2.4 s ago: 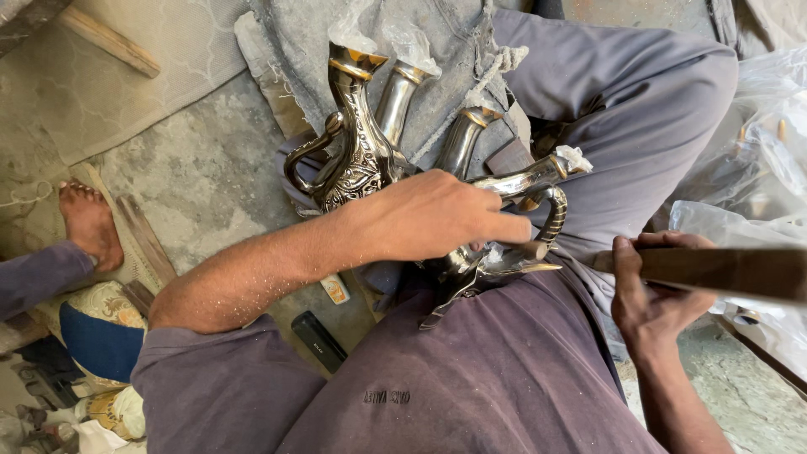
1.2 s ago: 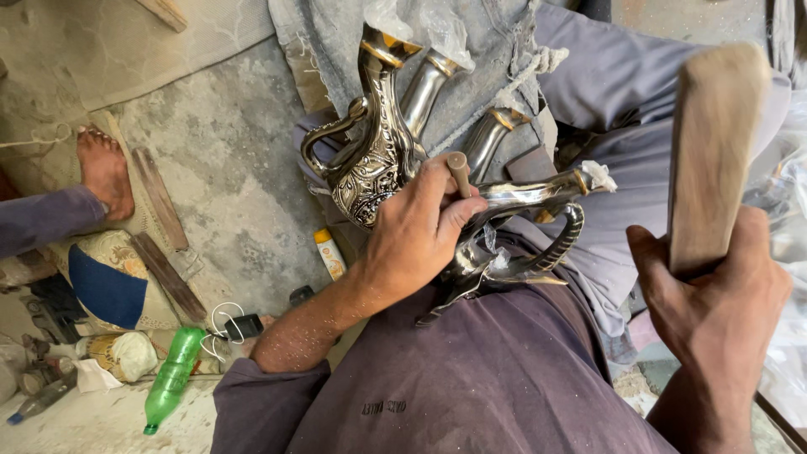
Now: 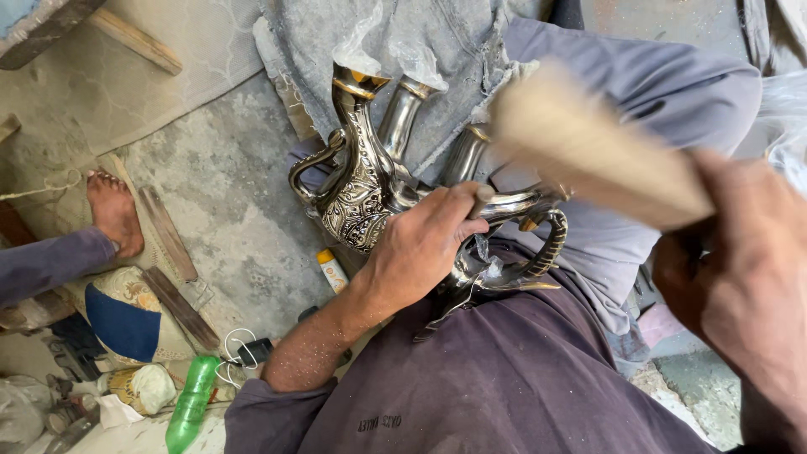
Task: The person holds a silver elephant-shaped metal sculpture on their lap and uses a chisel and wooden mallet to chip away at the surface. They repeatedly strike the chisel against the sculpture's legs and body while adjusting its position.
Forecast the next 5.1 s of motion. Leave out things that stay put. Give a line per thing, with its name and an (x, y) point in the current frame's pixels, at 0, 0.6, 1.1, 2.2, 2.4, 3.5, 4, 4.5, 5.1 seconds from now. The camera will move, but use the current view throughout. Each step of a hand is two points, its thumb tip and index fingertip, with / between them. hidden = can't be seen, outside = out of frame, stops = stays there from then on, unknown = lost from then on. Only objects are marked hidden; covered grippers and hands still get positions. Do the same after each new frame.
flat wooden mallet block: (605, 158) (623, 278) (690, 233) (708, 211) (720, 222) (739, 200) (686, 199) (736, 243) (723, 207)
small rod-shaped chisel: (478, 206) (537, 251) (505, 215) (494, 186) (523, 218) (511, 213) (537, 180) (562, 205) (552, 203)
left hand: (482, 227)/(478, 193) (496, 238)/(537, 234) (493, 237)/(510, 193) (491, 217)/(504, 181) (484, 220)/(547, 201) (483, 227)/(514, 195) (517, 200)/(545, 156) (524, 203)/(592, 191) (519, 203)/(580, 185)
right hand: (679, 227)/(682, 156) (621, 286)/(655, 272) (641, 267)/(672, 264) (645, 265)/(681, 234) (645, 267)/(679, 244) (648, 251)/(673, 228) (620, 253)/(663, 239) (632, 240)/(669, 230) (625, 240)/(647, 230)

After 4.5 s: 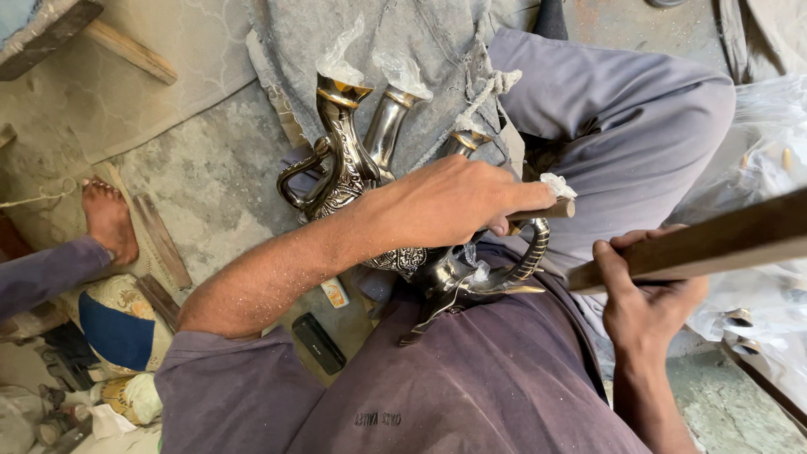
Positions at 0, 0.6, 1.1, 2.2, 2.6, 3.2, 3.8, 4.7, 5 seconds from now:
flat wooden mallet block: (706, 246) (694, 212) (589, 202) (608, 195) (585, 239) (644, 216) (720, 273) (716, 282) (593, 247)
small rod-shaped chisel: (537, 211) (528, 209) (511, 210) (508, 210) (514, 229) (500, 201) (511, 239) stops
left hand: (502, 209)/(565, 198) (497, 209)/(554, 192) (494, 222)/(527, 191) (484, 232)/(510, 197) (484, 228)/(529, 214) (491, 232)/(516, 186) (473, 232)/(512, 230) (476, 232)/(508, 232) (469, 222)/(530, 230)
right hand: (609, 244)/(644, 234) (604, 244)/(624, 234) (607, 239)/(625, 225) (606, 250)/(624, 225) (589, 269)/(608, 261) (585, 262)/(649, 245) (587, 274)/(608, 270) (587, 273)/(618, 270) (584, 262)/(614, 259)

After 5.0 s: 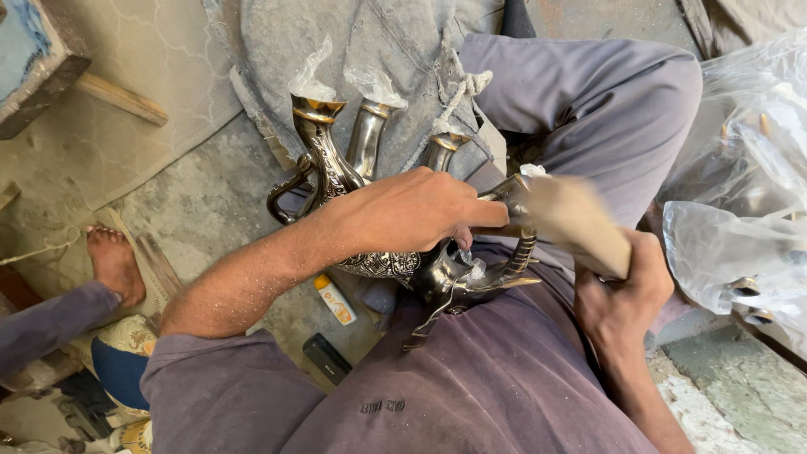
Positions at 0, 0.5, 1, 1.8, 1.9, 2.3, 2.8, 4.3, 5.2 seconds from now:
flat wooden mallet block: (583, 230) (692, 257) (579, 231) (696, 261) (688, 257) (572, 241) (567, 252) (581, 226) (600, 222)
small rod-shaped chisel: (497, 231) (494, 238) (496, 229) (500, 230) (501, 229) (491, 231) (487, 235) (500, 225) (509, 214)
left hand: (456, 217)/(516, 218) (445, 226)/(498, 229) (451, 220)/(501, 220) (455, 220)/(499, 221) (459, 220)/(499, 219) (460, 217)/(513, 221) (456, 223)/(503, 227) (461, 210)/(525, 214) (464, 209)/(515, 207)
right hand: (576, 246)/(604, 239) (572, 255)/(595, 240) (580, 251)/(609, 232) (581, 246)/(615, 241) (588, 243)/(620, 239) (576, 251)/(597, 236) (578, 243)/(604, 236) (583, 231)/(614, 223) (578, 230)/(605, 222)

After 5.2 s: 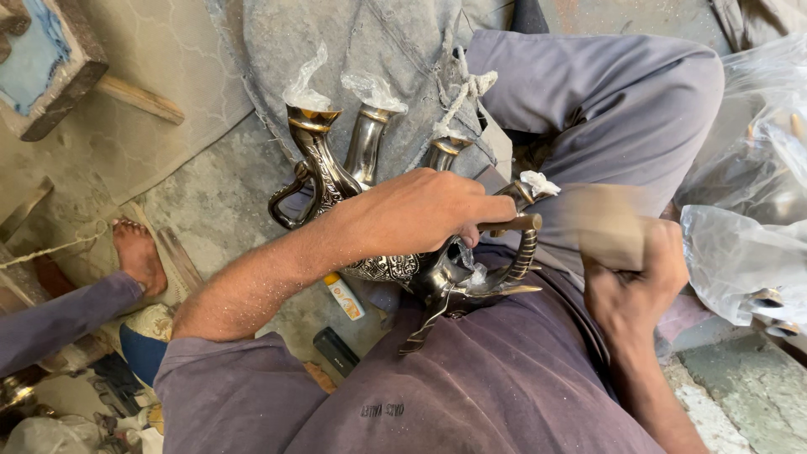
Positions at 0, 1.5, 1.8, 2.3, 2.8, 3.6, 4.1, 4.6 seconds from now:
flat wooden mallet block: (608, 231) (699, 202) (678, 241) (714, 260) (615, 253) (604, 249) (610, 251) (698, 261)
small rod-shaped chisel: (508, 224) (489, 226) (501, 239) (503, 237) (507, 234) stops
left hand: (462, 218)/(514, 217) (471, 240)/(493, 215) (477, 250)/(486, 229) (478, 253)/(486, 231) (478, 249)/(495, 229) (480, 248)/(493, 227) (480, 245)/(504, 228) (486, 247)/(496, 225)
right hand: (584, 239)/(613, 232) (617, 236)/(651, 203) (604, 265)/(632, 248) (610, 275)/(635, 254) (615, 265)/(633, 250) (620, 267)/(636, 249) (625, 261)/(642, 252) (625, 277)/(657, 254)

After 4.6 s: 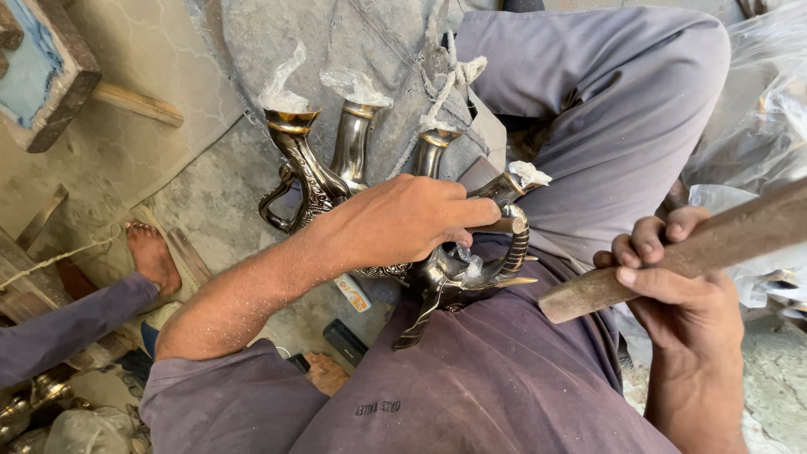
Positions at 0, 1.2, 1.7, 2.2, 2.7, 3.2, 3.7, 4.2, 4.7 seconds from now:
flat wooden mallet block: (694, 248) (677, 230) (707, 248) (664, 148) (547, 122) (463, 153) (512, 179) (522, 160) (589, 98)
small rod-shaped chisel: (494, 226) (505, 222) (511, 223) (412, 207) (408, 230) (396, 231) (400, 245) (404, 231) (405, 234)
left hand: (472, 241)/(481, 219) (469, 229)/(506, 210) (464, 221)/(514, 210) (435, 229)/(418, 194) (428, 235)/(406, 215) (421, 234)/(389, 215) (423, 236)/(398, 220) stops
right hand: (618, 267)/(651, 241) (625, 243)/(644, 237) (629, 244)/(656, 234) (622, 226)/(666, 205) (613, 183)/(615, 129) (570, 184)/(520, 105) (631, 166)/(561, 120) (595, 170)/(561, 116) (640, 160)/(593, 122)

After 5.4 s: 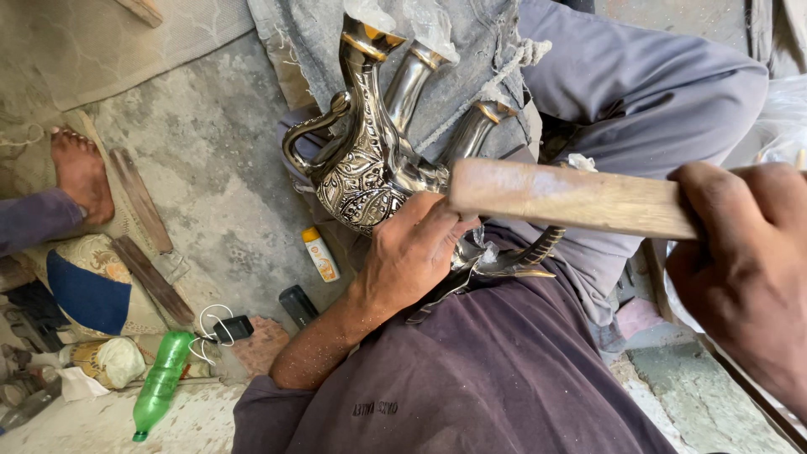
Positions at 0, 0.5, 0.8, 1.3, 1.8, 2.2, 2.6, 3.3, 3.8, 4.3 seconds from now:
flat wooden mallet block: (590, 202) (632, 146) (588, 177) (735, 286) (622, 256) (728, 234) (694, 163) (762, 129) (759, 110) (680, 136)
small rod-shaped chisel: (454, 217) (447, 193) (482, 210) (541, 240) (545, 240) (535, 202) (509, 189) (480, 168) (495, 169) (493, 171)
left hand: (472, 221)/(470, 190) (472, 205)/(450, 177) (475, 212)/(468, 172) (500, 222)/(547, 221) (514, 218)/(545, 218) (495, 200)/(539, 189) (482, 203)/(508, 172) (492, 192)/(484, 155) (505, 197)/(496, 154) (503, 202)/(500, 156)
right hand: (709, 229)/(692, 173) (712, 189)/(732, 130) (713, 190)/(712, 133) (633, 252)/(662, 239) (633, 261)/(660, 249) (629, 241)/(645, 234) (642, 218)/(671, 191) (704, 212)/(719, 198) (722, 206)/(730, 166) (730, 197)/(724, 145)

